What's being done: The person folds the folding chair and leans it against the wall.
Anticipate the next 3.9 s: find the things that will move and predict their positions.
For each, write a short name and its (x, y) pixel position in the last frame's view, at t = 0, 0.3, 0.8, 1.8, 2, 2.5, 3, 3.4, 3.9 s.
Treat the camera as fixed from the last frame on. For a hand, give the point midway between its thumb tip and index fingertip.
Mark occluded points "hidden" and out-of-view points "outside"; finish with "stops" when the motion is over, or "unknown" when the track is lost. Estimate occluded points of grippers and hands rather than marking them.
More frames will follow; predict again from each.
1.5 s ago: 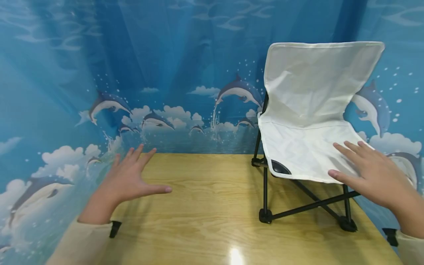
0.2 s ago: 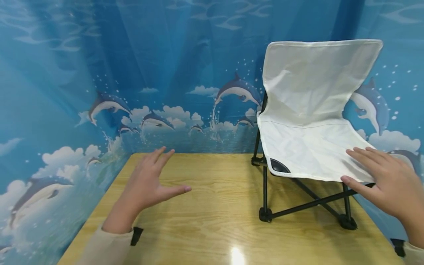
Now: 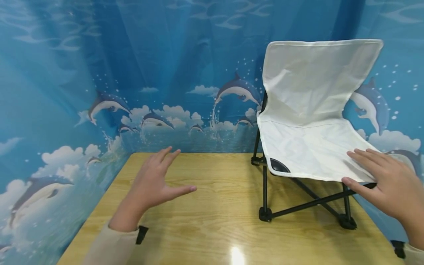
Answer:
left hand: (186, 168) (193, 168) (205, 170) (232, 172) (238, 172) (250, 172) (260, 174) (268, 174) (280, 177)
right hand: (344, 165) (345, 165) (348, 170) (352, 172) stops

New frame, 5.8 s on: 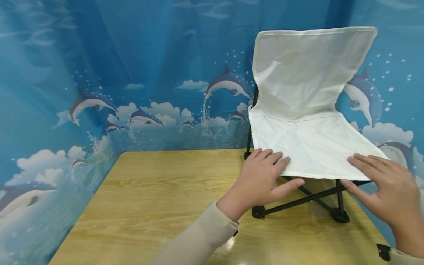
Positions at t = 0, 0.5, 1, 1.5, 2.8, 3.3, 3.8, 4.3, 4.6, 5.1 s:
left hand: (296, 172) (293, 171) (294, 171) (292, 171) (289, 171) (288, 172) (287, 172) (285, 173) (284, 173) (282, 174)
right hand: (347, 171) (347, 170) (347, 170) (347, 170) (344, 171) (342, 171) (341, 172) (340, 172) stops

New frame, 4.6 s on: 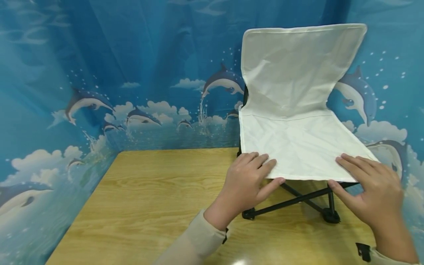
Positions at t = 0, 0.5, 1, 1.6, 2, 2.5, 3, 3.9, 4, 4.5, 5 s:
white folding chair with black frame: (287, 119) (285, 120) (282, 120) (280, 121) (277, 122) (275, 121) (273, 121) (269, 123) (269, 123) (267, 124) (265, 124)
left hand: (279, 172) (277, 173) (275, 173) (272, 173) (270, 174) (267, 175) (265, 175) (260, 176) (259, 176) (258, 177) (256, 178)
right hand: (333, 170) (332, 170) (329, 171) (325, 171) (323, 172) (321, 173) (318, 173) (313, 175) (313, 175) (311, 175) (309, 176)

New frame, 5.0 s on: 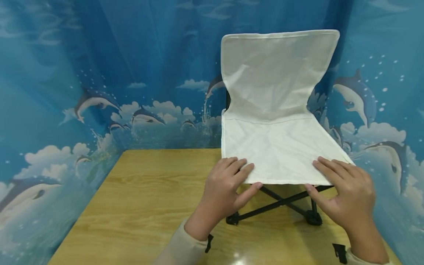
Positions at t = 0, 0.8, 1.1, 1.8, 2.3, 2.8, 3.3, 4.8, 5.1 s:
white folding chair with black frame: (267, 124) (264, 124) (262, 125) (259, 125) (257, 125) (255, 126) (252, 125) (244, 127) (242, 127)
right hand: (310, 174) (305, 175) (304, 175) (301, 176) (298, 177) (296, 177) (294, 177) (284, 178) (282, 178)

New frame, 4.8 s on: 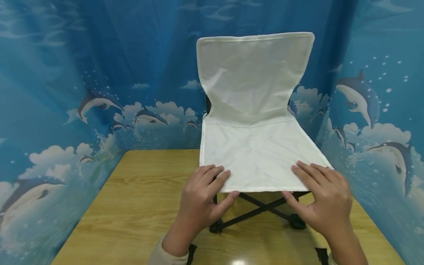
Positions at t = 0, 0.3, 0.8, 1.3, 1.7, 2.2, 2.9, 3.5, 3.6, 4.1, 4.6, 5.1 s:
white folding chair with black frame: (248, 127) (246, 127) (244, 127) (242, 127) (240, 127) (238, 127) (234, 127) (232, 127) (232, 127) (229, 127) stops
right hand: (288, 178) (286, 179) (283, 179) (280, 178) (278, 178) (274, 180) (269, 180) (266, 180) (266, 180) (262, 181) (260, 181) (259, 181)

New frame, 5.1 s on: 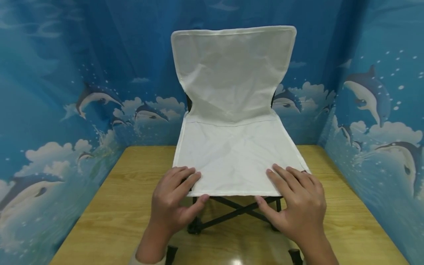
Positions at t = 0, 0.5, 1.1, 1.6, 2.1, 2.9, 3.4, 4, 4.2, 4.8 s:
left hand: (203, 184) (202, 184) (203, 184) (204, 185) (207, 185) (210, 184) (212, 183) (212, 181) (212, 180) (212, 177)

